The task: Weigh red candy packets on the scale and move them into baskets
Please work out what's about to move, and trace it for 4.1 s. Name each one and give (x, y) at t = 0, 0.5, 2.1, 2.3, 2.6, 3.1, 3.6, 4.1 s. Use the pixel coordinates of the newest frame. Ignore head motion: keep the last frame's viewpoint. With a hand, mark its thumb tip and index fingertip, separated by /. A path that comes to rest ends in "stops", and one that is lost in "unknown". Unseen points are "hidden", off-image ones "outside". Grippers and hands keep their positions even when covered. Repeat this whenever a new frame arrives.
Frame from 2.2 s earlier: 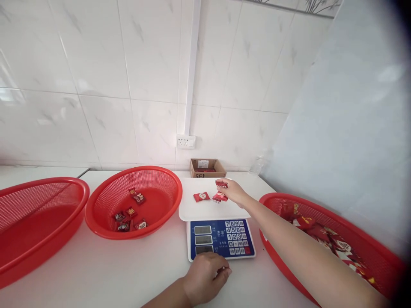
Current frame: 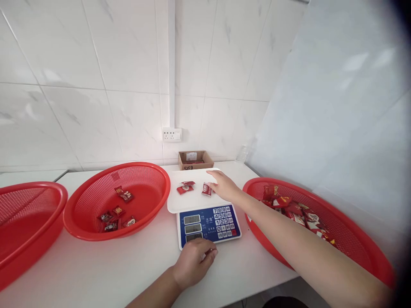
red and white candy packet: (231, 187) (221, 189) (221, 189) (221, 189) (221, 189) (221, 189) (221, 189) hidden
red and yellow candy packet: hidden hidden hidden (269, 209) (250, 178) (198, 179) stops
left hand: (214, 250)/(218, 254) (221, 257)/(224, 264) (219, 260)/(222, 264) (218, 259)/(221, 263) (219, 261)/(223, 265) (217, 258)/(220, 261) (217, 258)/(221, 261) (219, 261)/(221, 263)
right hand: (210, 182)/(206, 171) (284, 226)/(274, 211) unknown

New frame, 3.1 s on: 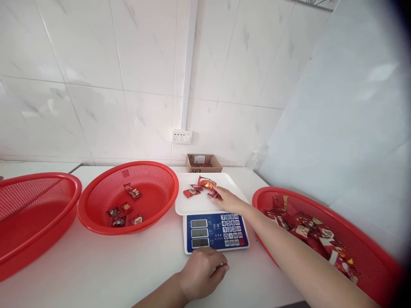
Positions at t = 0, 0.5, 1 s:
right hand: (211, 198)/(210, 185) (190, 202)/(187, 189) (212, 191)/(211, 191)

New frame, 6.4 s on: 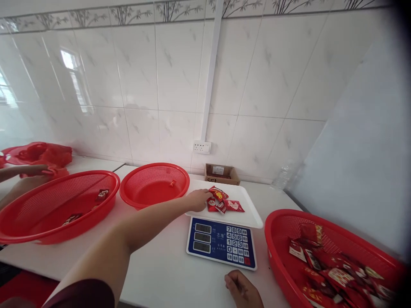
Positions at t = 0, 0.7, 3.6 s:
red and yellow candy packet: (218, 196) (218, 195) (150, 194)
left hand: (206, 203)/(214, 198) (213, 210)/(215, 200) (181, 190)/(182, 183)

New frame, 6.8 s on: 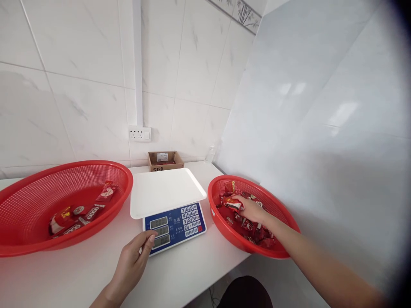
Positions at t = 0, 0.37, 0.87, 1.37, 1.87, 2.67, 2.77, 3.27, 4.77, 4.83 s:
pair of small red candy packets: (234, 204) (240, 192) (176, 190) (166, 188) stops
handful of red and white candy packets: hidden hidden hidden hidden hidden (237, 211) (239, 202) (180, 187) (176, 193) (176, 193)
right hand: (241, 212)/(232, 198) (239, 196)/(236, 187) (174, 185)/(176, 172) (229, 201)/(225, 188) (242, 210)/(240, 208) (243, 219)/(237, 213) (242, 209)/(237, 205) (178, 193)/(177, 188) (237, 230)/(231, 221) (235, 228)/(231, 221)

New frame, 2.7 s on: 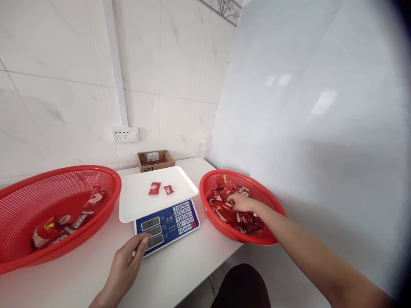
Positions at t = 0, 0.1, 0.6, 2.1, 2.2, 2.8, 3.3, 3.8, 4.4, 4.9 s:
handful of red and white candy packets: (229, 204) (229, 196) (170, 187) (166, 192) stops
red and yellow candy packet: hidden hidden hidden hidden hidden hidden (224, 215) (206, 176) (157, 194) (157, 194)
left hand: (148, 240)/(150, 239) (148, 240)/(151, 240) (144, 239)/(149, 242) (139, 240)/(145, 239) (140, 240)/(144, 238) (143, 239)/(147, 238) (143, 240)/(148, 240) (145, 241)/(150, 243) (138, 241)/(145, 239) (134, 240)/(140, 235)
right hand: (235, 211)/(228, 207) (233, 202)/(228, 198) (167, 193)/(167, 188) (229, 222)/(223, 215) (228, 221)/(223, 215) (220, 220)/(212, 208) (220, 216)/(215, 213) (201, 178)/(200, 176) (194, 188)/(194, 185) (221, 236)/(219, 228)

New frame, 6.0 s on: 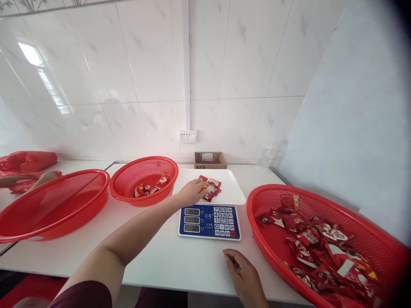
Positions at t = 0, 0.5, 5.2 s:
red and yellow candy packet: (204, 181) (203, 180) (138, 180)
left hand: (209, 189)/(210, 187) (215, 200)/(212, 193) (221, 189)/(218, 183)

